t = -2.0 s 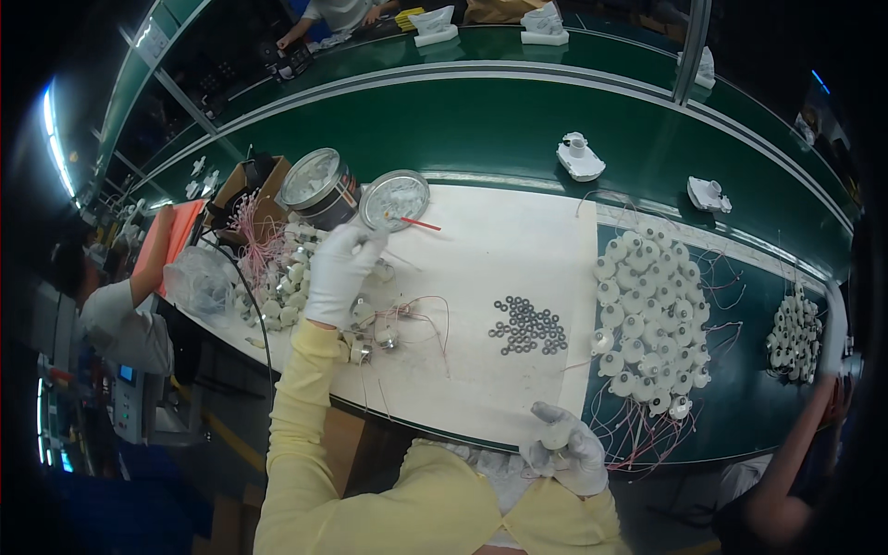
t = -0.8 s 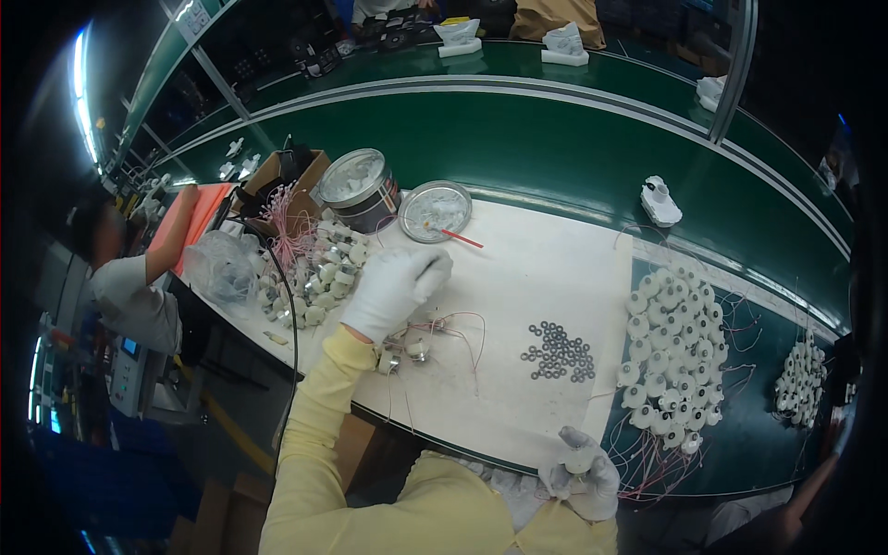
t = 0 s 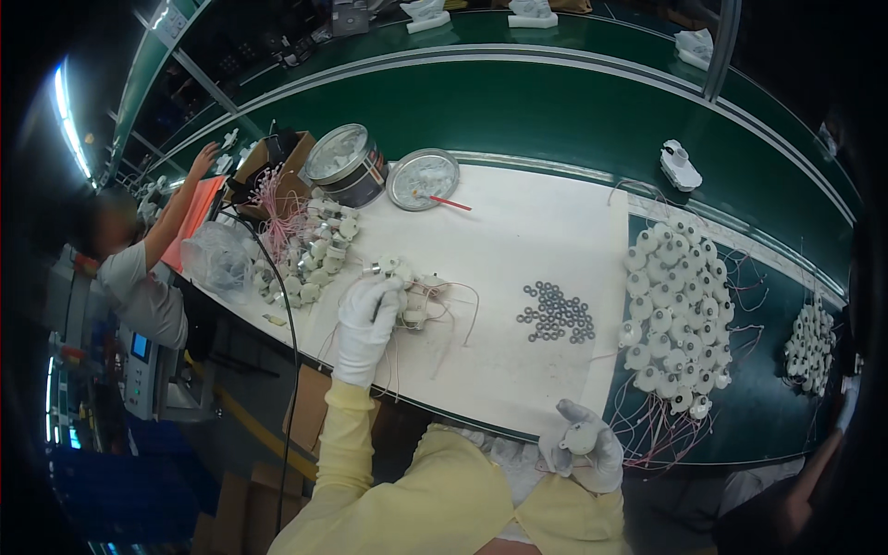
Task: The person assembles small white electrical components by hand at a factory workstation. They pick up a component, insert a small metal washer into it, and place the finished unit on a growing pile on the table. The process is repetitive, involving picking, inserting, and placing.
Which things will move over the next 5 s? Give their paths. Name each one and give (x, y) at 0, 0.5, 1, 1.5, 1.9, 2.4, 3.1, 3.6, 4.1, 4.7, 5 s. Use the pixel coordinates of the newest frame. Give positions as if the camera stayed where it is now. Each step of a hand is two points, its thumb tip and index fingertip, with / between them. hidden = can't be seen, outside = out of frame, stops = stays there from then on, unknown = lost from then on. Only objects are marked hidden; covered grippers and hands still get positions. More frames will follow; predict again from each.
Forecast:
white geared motor with wires: (580, 437) (573, 445) (582, 409) (566, 362) (564, 368) (565, 340) (546, 349) (547, 372) (616, 399) (606, 453) (690, 460)
white geared motor with wires: (413, 318) (430, 351) (442, 355) (469, 374) (470, 373) (473, 375) (469, 365) (454, 357) (454, 425) (550, 439) hidden
small dark metal washer: hidden hidden hidden hidden (549, 343) (550, 345) hidden hidden (617, 395) hidden hidden
left hand: (388, 296)/(390, 282) (421, 355)/(425, 338) (446, 360)/(451, 341) (474, 377)/(473, 362) (476, 382)/(476, 366) (478, 384)/(477, 371) (468, 371)/(471, 360) (456, 360)/(458, 348) (455, 417)/(462, 400) (536, 448)/(550, 435) (484, 421)/(495, 413)
right hand: (610, 430)/(556, 401) (601, 438)/(544, 411) (558, 414)/(572, 387) (563, 362)/(565, 342) (558, 365)/(566, 352) (553, 353)/(557, 334) (535, 354)/(544, 345) (539, 377)/(553, 365) (636, 394)/(602, 371) (624, 466)/(603, 410) (681, 453)/(695, 432)

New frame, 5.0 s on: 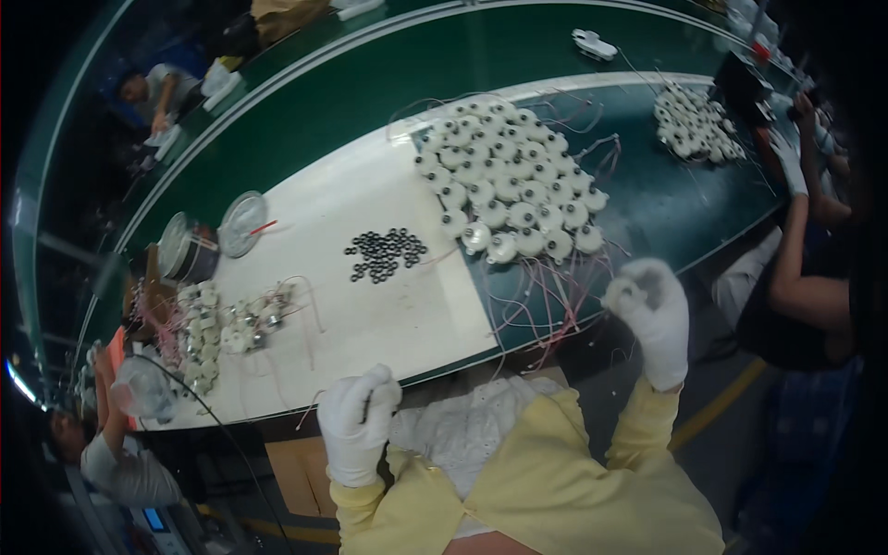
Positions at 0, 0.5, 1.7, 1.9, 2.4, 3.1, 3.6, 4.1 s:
white geared motor with wires: (623, 296) (607, 217) (609, 228) stops
white geared motor with wires: hidden hidden (453, 308) (462, 288) (444, 312) (451, 302) (435, 307) (422, 313)
white geared motor with wires: (283, 293) (283, 293) (283, 293) (283, 293) (310, 280) (255, 250) (144, 339) (380, 345)
left hand: (382, 388)/(382, 375) (385, 384)/(381, 370) (457, 383)/(465, 354) (382, 387)/(371, 353) (314, 278)/(299, 282) (268, 246)/(247, 231) (100, 342)/(123, 333) (378, 361)/(381, 346)
right hand: (604, 295)/(607, 267) (625, 208)/(619, 193) (494, 275)/(440, 278) (480, 261)/(423, 267) (463, 276)/(403, 291) (471, 266)/(416, 275) (458, 276)/(404, 291) (447, 283)/(392, 298)

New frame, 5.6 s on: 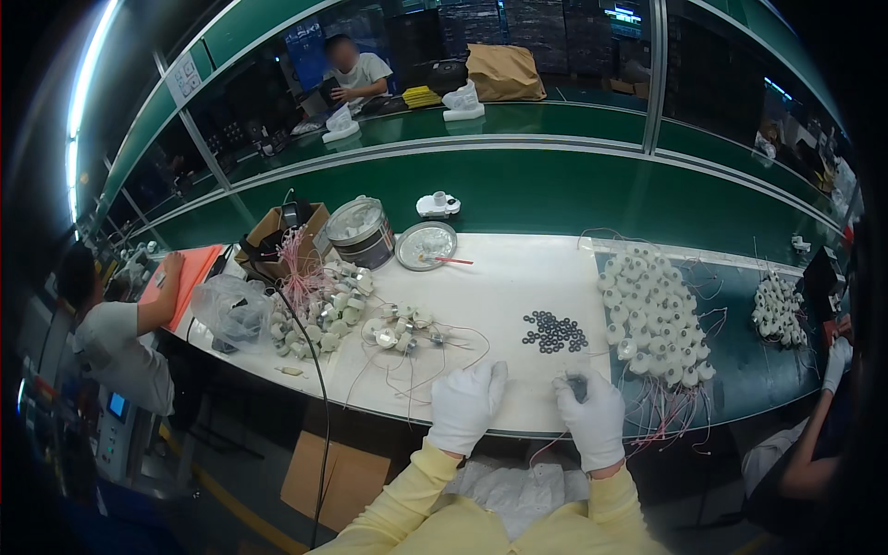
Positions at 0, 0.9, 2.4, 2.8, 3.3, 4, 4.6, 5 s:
white geared motor with wires: (576, 387) (577, 341) (702, 362) (633, 348) (667, 348) (625, 420) (645, 457) (630, 448)
white geared motor with wires: (497, 372) (503, 374) (240, 369) (308, 312) (215, 230) (383, 128) (418, 275) (444, 377)
left hand: (501, 369)/(490, 373) (504, 377)/(497, 373) (195, 346)/(220, 269) (234, 275)/(269, 204) (201, 262)/(217, 192) (351, 112)/(369, 110) (582, 289)/(571, 304) outside
right hand: (559, 382)/(569, 377) (579, 347)/(580, 334) (731, 327)/(712, 309) (655, 332)/(621, 316) (675, 350)/(650, 321) (627, 397)/(603, 408) (650, 435)/(633, 440) (640, 426)/(618, 435)

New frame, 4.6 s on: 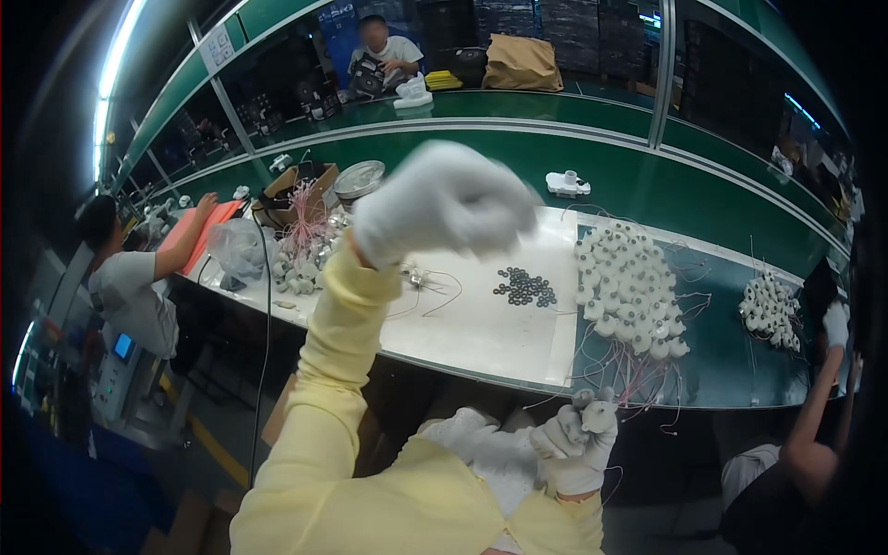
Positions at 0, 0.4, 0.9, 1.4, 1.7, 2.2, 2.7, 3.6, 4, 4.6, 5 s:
white geared motor with wires: (598, 416) (585, 407) (599, 349) (559, 350) (557, 336) (564, 318) (558, 324) (549, 356) (540, 352) stops
white geared motor with wires: (381, 197) (394, 284) (413, 388) (417, 378) (420, 373) (427, 365) (426, 369) hidden hidden hidden (376, 288)
small dark metal washer: hidden hidden hidden hidden hidden (554, 317) (551, 318) (540, 346) hidden hidden hidden
left hand: (508, 210)/(500, 224) (188, 470)/(190, 475) (436, 364)/(434, 384) (430, 362)/(433, 354) (424, 367)/(432, 362) (419, 365)/(433, 354) (422, 367)/(431, 360) (435, 367)/(441, 356) (430, 367)/(436, 359) (417, 367)/(419, 368) (370, 274)/(372, 219)
right hand: (607, 396)/(584, 393) (600, 388)/(571, 389) (610, 319)/(594, 335) (544, 357)/(562, 341) (546, 348)/(558, 325) (565, 329)/(566, 300) (556, 340)/(560, 310) (540, 368)/(554, 352) (532, 361)/(549, 352) (532, 353)/(543, 348) (532, 344)/(540, 342)

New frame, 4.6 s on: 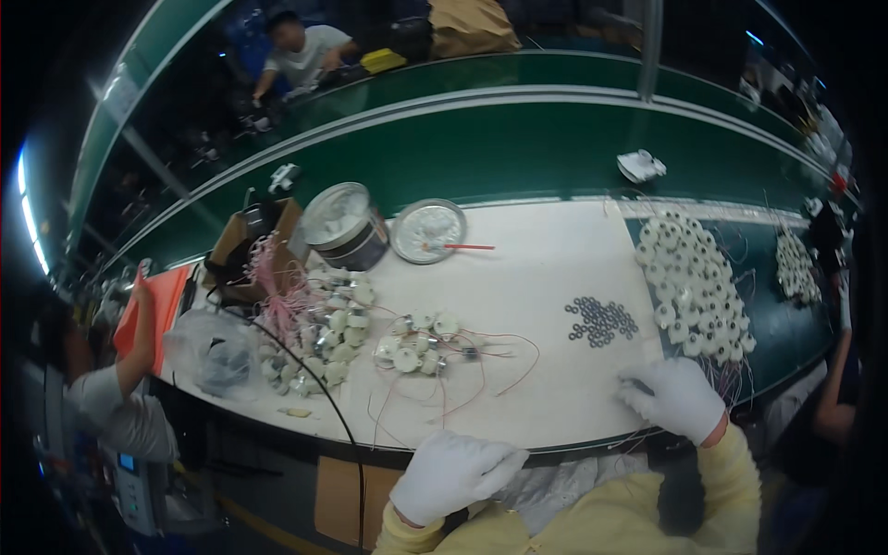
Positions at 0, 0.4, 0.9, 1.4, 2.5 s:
white geared motor with wires: (631, 387) (631, 382) (674, 361) (665, 371) (635, 390)
white geared motor with wires: hidden (492, 457) (525, 437) (511, 397) (548, 391)
left hand: (507, 458)/(508, 457) (457, 421)/(457, 364) (525, 415)/(541, 374) (518, 384)/(525, 359) (540, 391)/(538, 391)
right hand: (622, 394)/(628, 383) (620, 384)/(623, 375) (689, 333)/(655, 342) (679, 351)/(657, 351) (629, 392)/(638, 377)

